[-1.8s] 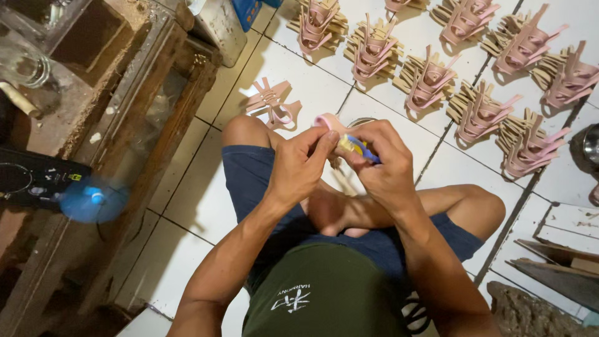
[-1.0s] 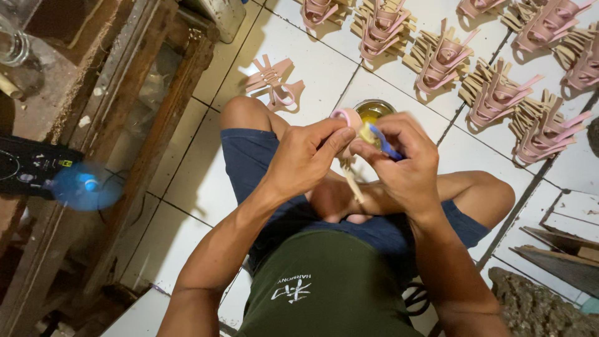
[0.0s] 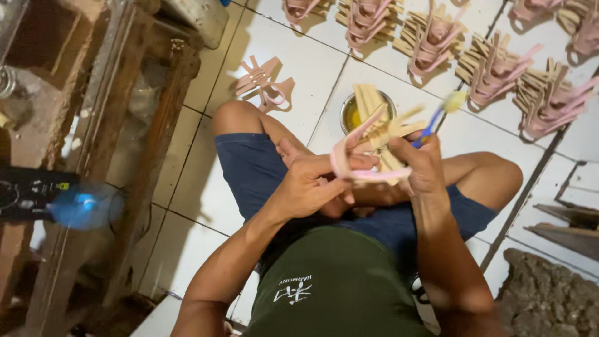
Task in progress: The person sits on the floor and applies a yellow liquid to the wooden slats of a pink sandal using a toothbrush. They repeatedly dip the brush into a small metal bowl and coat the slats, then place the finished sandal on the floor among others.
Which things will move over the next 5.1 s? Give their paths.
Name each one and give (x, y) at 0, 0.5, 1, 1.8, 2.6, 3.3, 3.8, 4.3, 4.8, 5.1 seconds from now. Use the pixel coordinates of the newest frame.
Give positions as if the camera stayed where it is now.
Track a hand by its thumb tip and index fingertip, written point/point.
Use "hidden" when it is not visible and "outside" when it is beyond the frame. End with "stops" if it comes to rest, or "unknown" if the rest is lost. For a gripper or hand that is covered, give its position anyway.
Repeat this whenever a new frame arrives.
blue toothbrush: (433, 124) (457, 109) (447, 65) (377, 29) outside (318, 56) (395, 62) (313, 38) (299, 38) (303, 39)
pink slatted sandal upper: (373, 145) (364, 107) (329, 70) (276, 57) (274, 10) (193, 59) (192, 73) (239, 94) (218, 97) (215, 92)
left hand: (348, 181)/(365, 165) (346, 110)/(332, 84) (285, 55)/(259, 13) (238, 32)/(244, 13) outside (162, 38)/(165, 31) (164, 42)/(176, 31) (233, 36)/(255, 27) (217, 39)/(245, 29) (211, 30)/(236, 26)
right hand: (393, 135)/(393, 129) (395, 110)/(411, 98) (370, 76)/(383, 55) (308, 46)/(305, 40) (338, 3)/(341, 1) (314, 52)/(318, 50) (399, 63)/(399, 59) (332, 55)/(326, 24) (318, 58)/(311, 27) (316, 59)/(309, 30)

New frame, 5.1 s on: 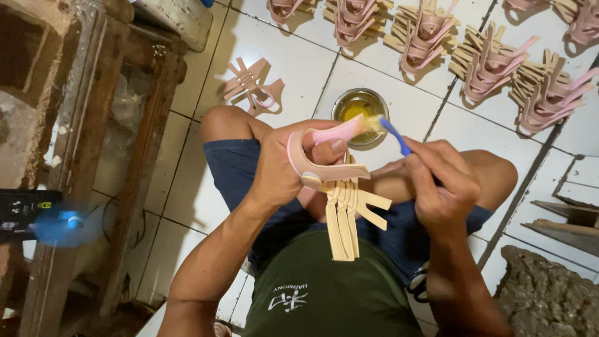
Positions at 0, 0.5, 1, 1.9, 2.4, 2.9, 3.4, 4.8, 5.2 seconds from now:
blue toothbrush: (400, 141) (449, 130) (415, 143) (440, 140) (450, 151) (421, 168) (392, 180) (437, 165) (439, 161)
pink slatted sandal upper: (337, 184) (345, 173) (362, 187) (369, 175) (373, 185) (360, 194) (341, 186) (388, 187) (387, 183)
left hand: (339, 144)/(348, 131) (337, 176)/(339, 157) (359, 185)/(357, 168) (341, 177)/(348, 158) (369, 194)/(370, 183) (356, 200)/(353, 193) (335, 195)/(340, 180) (379, 186)/(379, 180) (387, 196)/(386, 171)
right hand: (410, 156)/(407, 137) (425, 146)/(422, 131) (392, 166)/(392, 156) (405, 160)/(403, 157) (414, 171)/(426, 149) (395, 168)/(400, 164) (363, 196)/(365, 190) (404, 180)/(405, 177) (407, 175)/(407, 169)

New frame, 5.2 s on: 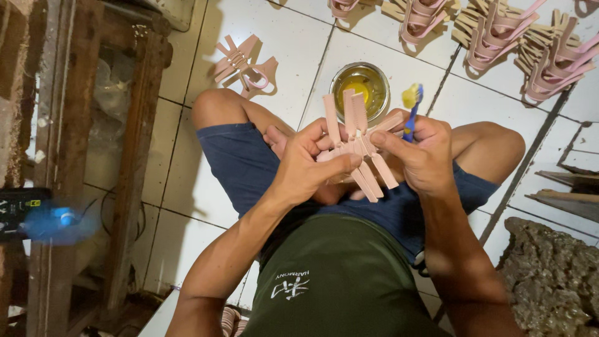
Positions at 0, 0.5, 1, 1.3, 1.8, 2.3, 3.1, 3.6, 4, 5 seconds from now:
blue toothbrush: (412, 118) (413, 107) (436, 93) (438, 86) (454, 72) (503, 57) (464, 75) (437, 60) (418, 97) (358, 96)
pink slatted sandal upper: (354, 148) (358, 141) (372, 136) (375, 133) (381, 122) (352, 103) (328, 119) (317, 118) (328, 155) (282, 166)
left hand: (352, 162)/(352, 134) (350, 137)/(358, 118) (348, 133)/(360, 124) (361, 140)/(362, 127) (323, 139)/(329, 94) (321, 106)/(322, 93) (294, 98)/(300, 82) (300, 108)/(301, 80) (312, 163)/(332, 133) (278, 175)/(302, 145)
right hand: (376, 137)/(376, 130) (381, 128)/(379, 120) (400, 120)/(397, 115) (403, 116)/(401, 112) (415, 103)/(410, 103) (474, 72)/(450, 65) (468, 84)/(428, 71) (423, 95)/(410, 72) (384, 117)/(388, 107) (380, 108)/(368, 87)

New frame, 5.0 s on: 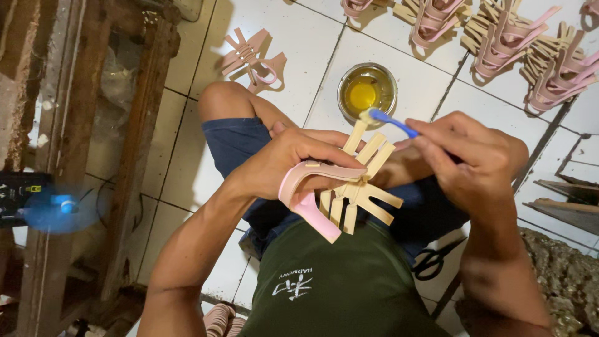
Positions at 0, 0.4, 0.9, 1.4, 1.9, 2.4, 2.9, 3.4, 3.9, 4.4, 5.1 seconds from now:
blue toothbrush: (404, 128) (417, 122) (418, 112) (409, 130) (452, 128) (423, 140) (433, 113) (420, 139) (412, 128) (430, 110) (438, 106)
pink slatted sandal upper: (344, 183) (336, 174) (341, 170) (347, 168) (375, 161) (352, 168) (353, 169) (349, 164) (331, 139) (327, 138) (315, 120)
left hand: (340, 189)/(363, 167) (328, 180)/(350, 159) (319, 193)/(354, 156) (343, 183)/(360, 150) (332, 151)/(356, 132) (361, 168)/(368, 137) (358, 169)/(369, 136) (353, 162)/(367, 134) (331, 134)/(344, 110) (322, 135)/(336, 110) (319, 119)/(336, 109)
right hand: (422, 139)/(415, 122) (427, 133)/(425, 115) (429, 125)/(428, 111) (427, 141)/(425, 124) (416, 143)/(421, 140) (432, 145)/(429, 127) (438, 130)/(437, 115) (435, 143)/(432, 128) (425, 144)/(420, 125) (439, 128)/(438, 112) (443, 108)/(444, 116)

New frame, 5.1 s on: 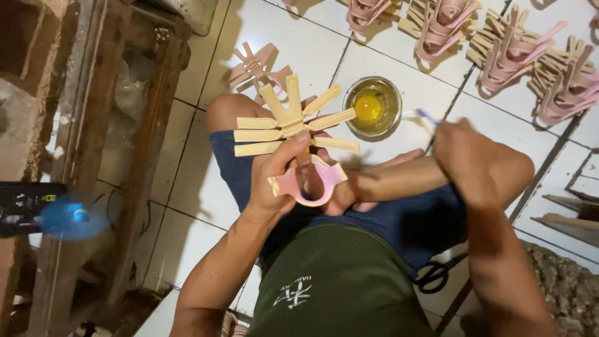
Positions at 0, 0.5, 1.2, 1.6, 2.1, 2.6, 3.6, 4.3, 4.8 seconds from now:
blue toothbrush: (431, 120) (409, 132) (391, 141) (396, 146) (428, 137) (350, 158) (380, 171) (344, 125) outside
pink slatted sandal upper: (298, 136) (317, 131) (306, 129) (303, 129) (293, 148) (290, 151) (288, 131) (335, 92) outside
left hand: (301, 135)/(319, 125) (325, 138)/(337, 102) (302, 134)/(314, 95) (296, 134)/(305, 95) (312, 161)/(325, 150) (298, 161)/(278, 101) (294, 133)/(307, 127) (292, 123)/(295, 91) (334, 121)/(331, 109)
right hand: (436, 123)/(437, 131) (416, 149)/(419, 131) (406, 161)/(405, 145) (401, 161)/(401, 145) (432, 155)/(427, 141) (363, 169)/(358, 155) (362, 173)/(369, 153) (327, 125)/(331, 113) outside

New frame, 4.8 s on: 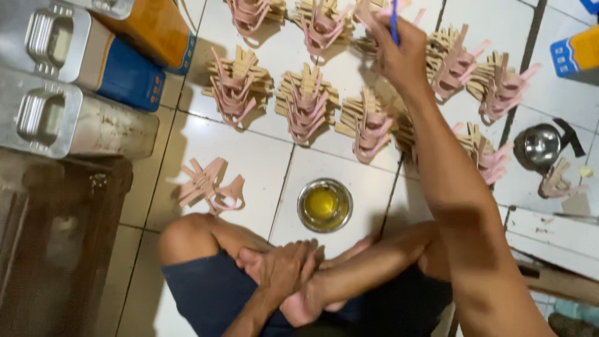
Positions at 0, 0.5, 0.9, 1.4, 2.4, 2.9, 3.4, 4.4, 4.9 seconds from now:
blue toothbrush: (394, 23) outside (369, 95) (374, 246) outside outside outside (444, 292) (444, 294)
pink slatted sandal upper: (374, 14) (326, 25) (334, 45) (334, 45) (334, 45) hidden hidden hidden hidden
pink slatted sandal upper: (211, 185) (211, 185) (211, 185) (223, 183) (290, 239) (304, 252) (311, 256) (342, 247) (340, 249)
left hand: (314, 257)/(309, 244) (309, 244)/(304, 239) (315, 260)/(312, 249) (231, 216)/(223, 210) (290, 335)/(296, 322) outside outside outside outside
right hand: (362, 8)/(362, 10) outside (345, 85)/(339, 83) (357, 249)/(350, 244) outside/(314, 335) outside outside (389, 298)/(395, 295) (391, 297)/(396, 287)

